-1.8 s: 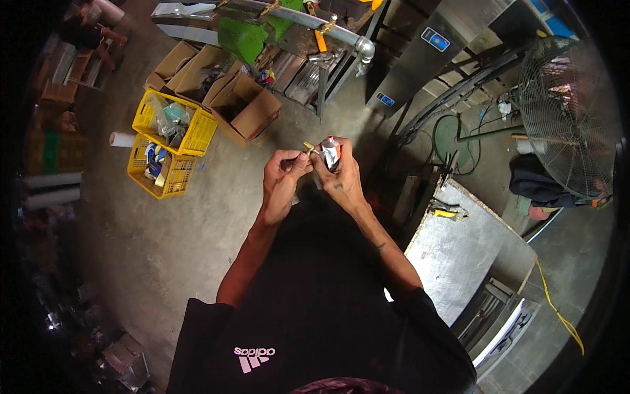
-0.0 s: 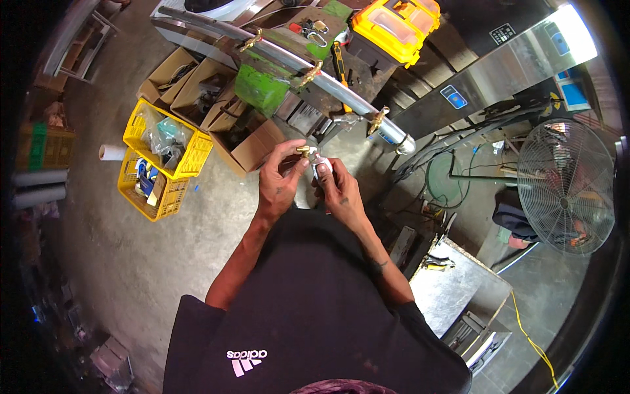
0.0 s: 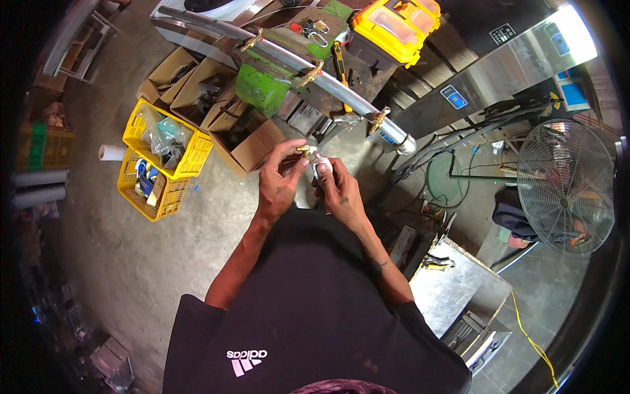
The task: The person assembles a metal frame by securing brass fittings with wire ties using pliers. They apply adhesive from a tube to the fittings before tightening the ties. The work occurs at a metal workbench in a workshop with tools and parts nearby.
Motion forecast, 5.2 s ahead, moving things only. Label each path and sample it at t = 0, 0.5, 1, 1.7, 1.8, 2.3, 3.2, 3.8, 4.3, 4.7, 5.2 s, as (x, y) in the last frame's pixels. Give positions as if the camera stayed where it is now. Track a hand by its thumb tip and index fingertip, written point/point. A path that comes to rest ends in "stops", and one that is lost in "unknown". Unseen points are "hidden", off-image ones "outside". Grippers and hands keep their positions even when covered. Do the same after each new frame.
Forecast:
small brass valve fitting: (308, 152) (305, 148) (306, 149) (306, 148) (305, 147) (302, 148) (298, 151) stops
left hand: (307, 161)/(303, 142) (302, 157)/(300, 139) (303, 157)/(301, 140) (303, 156)/(301, 140) (303, 156)/(301, 141) (301, 156)/(298, 140) (298, 159)/(295, 142) (291, 154)/(292, 138) (296, 157)/(295, 137) (287, 151)/(292, 137) (290, 154)/(291, 135)
right hand: (322, 165)/(317, 166) (317, 160)/(313, 165) (318, 160)/(315, 167) (318, 159)/(315, 167) (317, 159)/(315, 168) (314, 161)/(313, 172) (313, 165)/(314, 179) (312, 161)/(311, 173) (310, 161)/(312, 173) (312, 163)/(317, 169) (306, 162)/(310, 166)

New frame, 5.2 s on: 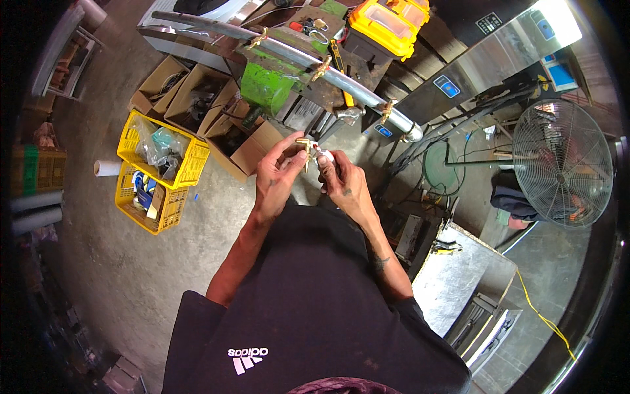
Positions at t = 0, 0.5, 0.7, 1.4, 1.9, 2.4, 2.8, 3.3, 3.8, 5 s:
small brass valve fitting: (308, 149) (308, 151) (307, 151) (307, 154) (308, 155) (306, 154) (308, 155) (304, 155) (302, 161) (354, 211)
silver and red adhesive tube: (326, 164) (334, 164) (333, 164) (325, 170) (324, 171) (326, 172) (320, 178) (319, 174) (324, 175) (423, 306)
left hand: (304, 153)/(303, 134) (299, 152)/(306, 142) (300, 152)/(306, 140) (304, 160)/(305, 141) (305, 164)/(307, 144) (302, 163)/(305, 144) (302, 162)/(305, 143) (296, 157)/(301, 141) (293, 158)/(301, 147) (351, 211)/(356, 200)
right hand: (321, 160)/(323, 163) (329, 159)/(332, 166) (329, 160)/(330, 166) (321, 166)/(325, 172) (323, 163)/(326, 175) (326, 163)/(328, 178) (319, 170)/(323, 183) (320, 168)/(325, 177) (322, 169)/(327, 177) (411, 293)/(411, 291)

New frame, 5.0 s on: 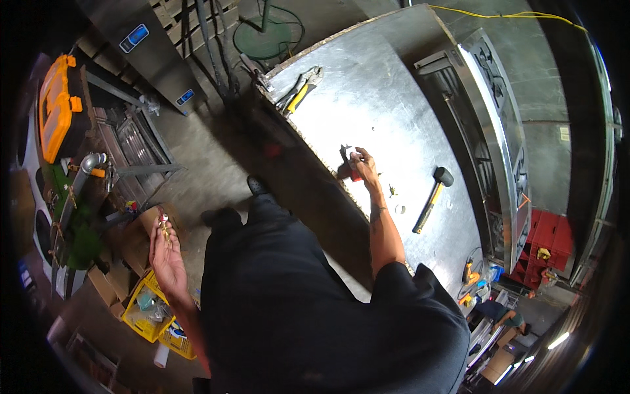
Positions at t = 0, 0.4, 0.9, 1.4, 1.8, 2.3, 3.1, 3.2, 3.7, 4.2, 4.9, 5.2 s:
small brass valve fitting: (164, 227) (175, 240) (107, 293) (62, 292) (51, 268) (54, 267) (56, 266) (56, 267) (55, 267) (54, 266) stops
silver and red adhesive tube: (352, 164) (315, 175) (315, 175) hidden hidden hidden hidden hidden hidden hidden hidden hidden
left hand: (158, 234)/(157, 218) (168, 246)/(163, 231) (110, 295)/(107, 291) (65, 297)/(61, 291) (54, 274)/(51, 270) (56, 273)/(53, 268) (59, 272)/(55, 267) (59, 272)/(56, 267) (58, 271)/(54, 265) (56, 266)/(52, 261) (55, 261)/(52, 255) (56, 258)/(53, 252)
right hand: (351, 152)/(352, 148) (353, 138)/(358, 128) (100, 290)/(96, 287) (58, 289)/(56, 285) (48, 261)/(46, 266) (52, 258)/(49, 263) (52, 256)/(50, 262) (53, 256)/(50, 263) (52, 261)/(51, 263) (53, 265)/(51, 265) (54, 263)/(52, 269) (53, 264)/(53, 269)

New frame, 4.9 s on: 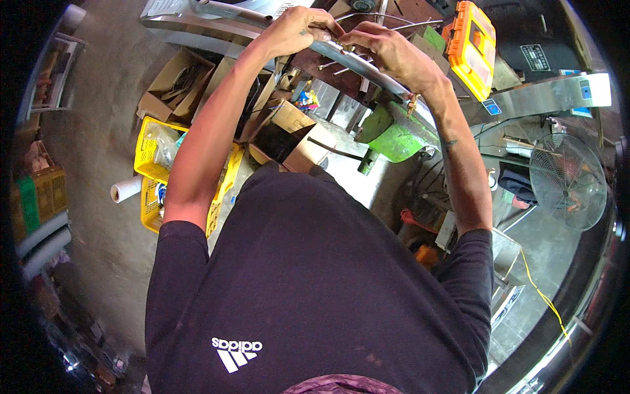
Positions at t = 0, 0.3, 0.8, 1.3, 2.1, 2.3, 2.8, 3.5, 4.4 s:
left hand: (323, 36)/(336, 32) (321, 35)/(335, 31) (319, 21)/(328, 13) (347, 51)/(342, 39) (349, 49)/(344, 39) (349, 49)/(349, 38) (345, 47)/(348, 37) (343, 50)/(347, 42) (337, 47)/(342, 37)
right hand: (363, 58)/(340, 40) (363, 56)/(337, 43) (358, 56)/(341, 43) (367, 59)/(351, 39) (354, 41)/(322, 31) (352, 43)/(322, 32) (346, 43)/(320, 32) (337, 38)/(318, 29) (356, 47)/(343, 34)

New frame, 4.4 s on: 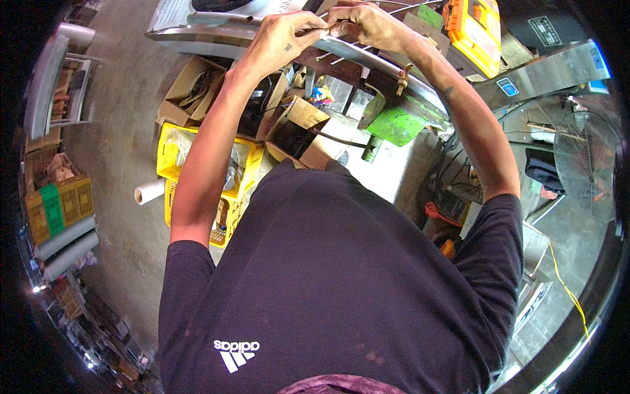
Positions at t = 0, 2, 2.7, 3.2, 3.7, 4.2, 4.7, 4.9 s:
small brass valve fitting: (332, 30) (335, 46) (324, 38) (320, 35) (321, 27) (323, 24) (324, 30) (316, 36)
left hand: (319, 35)/(323, 25) (332, 53)/(319, 38) (322, 46)/(319, 35) (311, 40)/(311, 31) (301, 23)/(315, 16) (298, 20)/(323, 14) (303, 29)/(312, 24) (304, 40)/(310, 33)
right hand: (342, 32)/(325, 22) (355, 50)/(331, 40) (336, 48)/(326, 36) (332, 42)/(321, 34) (338, 40)/(320, 31) (339, 42)/(328, 32) (340, 47)/(324, 36) (335, 49)/(320, 38)

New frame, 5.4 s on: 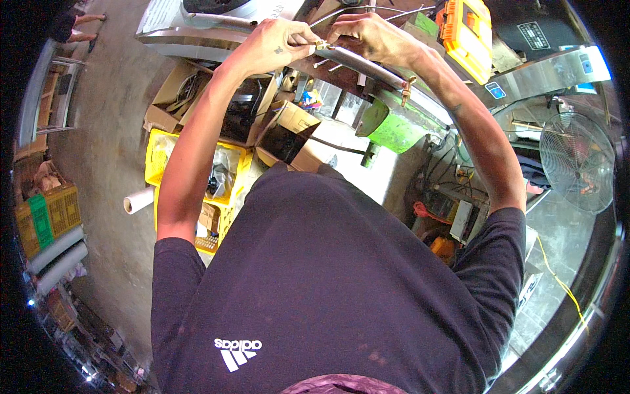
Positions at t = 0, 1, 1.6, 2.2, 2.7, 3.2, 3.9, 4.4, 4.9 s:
small brass valve fitting: (322, 45) (327, 36) (333, 41) (330, 40) (339, 39) (339, 41) (333, 43) (332, 37) (330, 48)
left hand: (311, 48)/(316, 43) (311, 30)/(317, 26) (314, 21)/(326, 10) (328, 44)/(317, 29) (333, 47)/(331, 36) (327, 44)/(330, 35) (325, 40)/(332, 31) (323, 32)/(342, 21) (329, 59)/(322, 51)
right hand: (342, 49)/(333, 42) (340, 53)/(329, 44) (342, 43)/(327, 36) (345, 43)/(329, 30) (348, 44)/(328, 32) (350, 49)/(326, 32) (345, 59)/(340, 48) (334, 49)/(344, 60) (334, 37)/(333, 32)

